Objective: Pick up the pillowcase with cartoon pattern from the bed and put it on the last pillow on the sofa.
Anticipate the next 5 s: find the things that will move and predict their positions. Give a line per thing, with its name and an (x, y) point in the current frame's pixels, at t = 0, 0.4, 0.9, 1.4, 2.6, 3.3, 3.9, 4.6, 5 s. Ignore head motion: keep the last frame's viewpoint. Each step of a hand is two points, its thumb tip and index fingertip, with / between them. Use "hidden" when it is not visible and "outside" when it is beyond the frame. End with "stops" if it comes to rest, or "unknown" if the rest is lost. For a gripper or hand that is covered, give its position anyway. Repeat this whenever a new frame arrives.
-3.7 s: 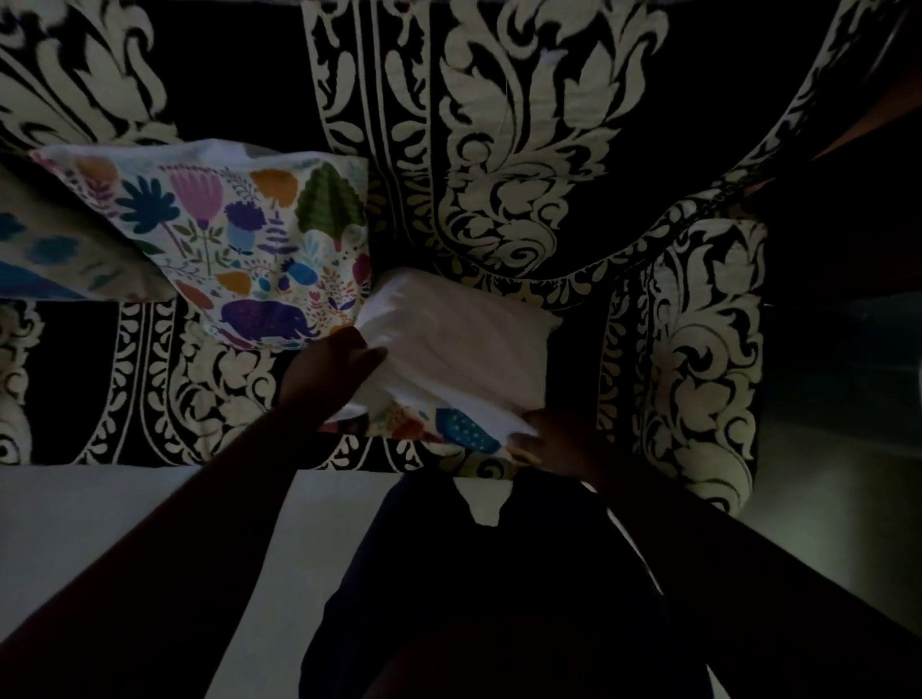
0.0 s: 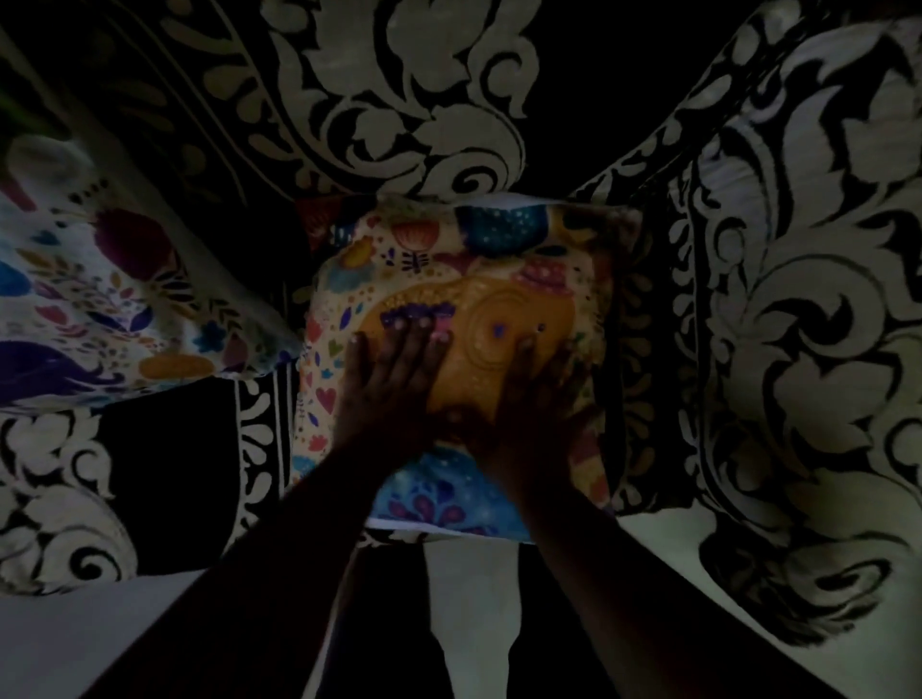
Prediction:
orange elephant cartoon pillow: (458, 360) (466, 361) (467, 366) (468, 366) (472, 357) (468, 368) (491, 318) (509, 184) (521, 160)
left hand: (459, 411)/(434, 335) (514, 411)/(486, 327) (464, 431)/(434, 333) (476, 414)/(442, 321) (488, 451)/(453, 362) (463, 371)/(429, 294) (413, 301)/(292, 228) outside outside
right hand: (452, 395)/(532, 345) (601, 403)/(596, 415) (585, 415)/(619, 401) (632, 282)/(618, 302) (623, 406)/(644, 378) (488, 342)/(510, 289) (615, 306)/(681, 270) outside outside

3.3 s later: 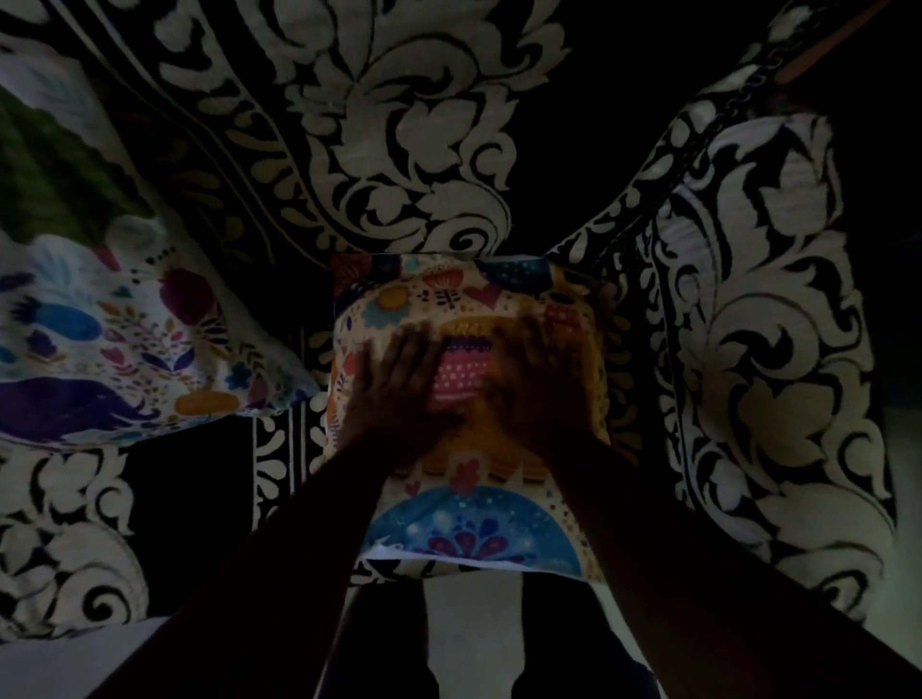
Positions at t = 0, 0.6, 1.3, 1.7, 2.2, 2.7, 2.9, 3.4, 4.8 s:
orange elephant cartoon pillow: (468, 406) (487, 358) (496, 244) (504, 224) (497, 211) (511, 204) (509, 196) (560, 202) (560, 202)
left hand: (462, 402)/(431, 335) (418, 337)/(317, 281) (347, 87)/(338, 84) (225, 26)/(224, 36) outside/(185, 12) outside/(189, 1) (187, 62)/(152, 41) outside unknown
right hand: (484, 376)/(502, 330) (586, 337)/(645, 309) (751, 33)/(761, 40) outside/(834, 4) outside outside (615, 75)/(679, 56) (193, 233)/(240, 203) unknown

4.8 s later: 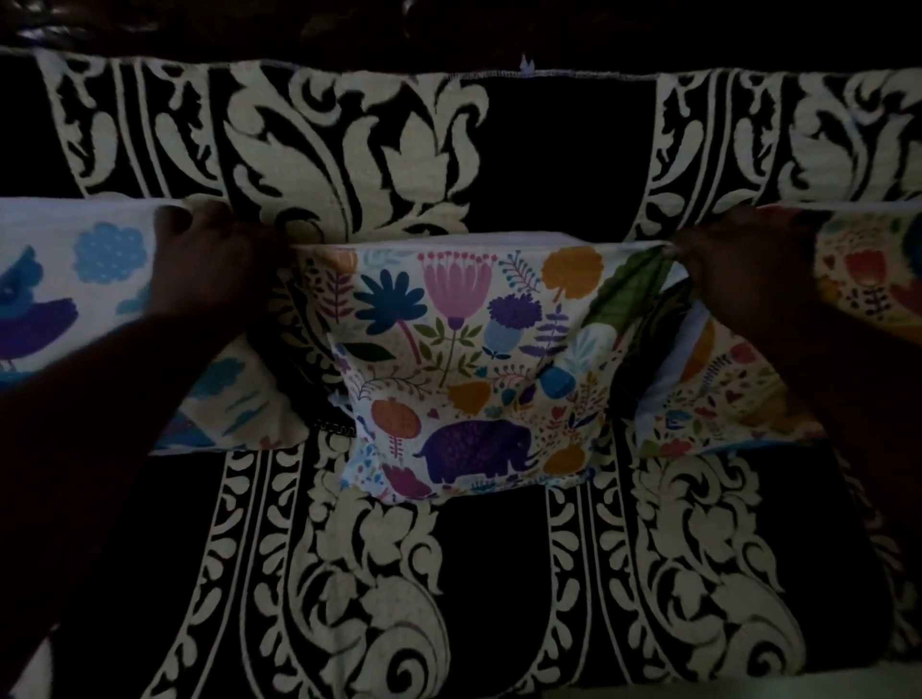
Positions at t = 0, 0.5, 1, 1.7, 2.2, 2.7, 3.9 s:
white floral pillow with purple elephant: hidden (492, 361) (483, 359) (480, 347) (490, 346) (487, 354) (358, 360)
white pillow with bird and blue clouds: (86, 303) (86, 303) (86, 303) (86, 303) (86, 303) (86, 303) (128, 325)

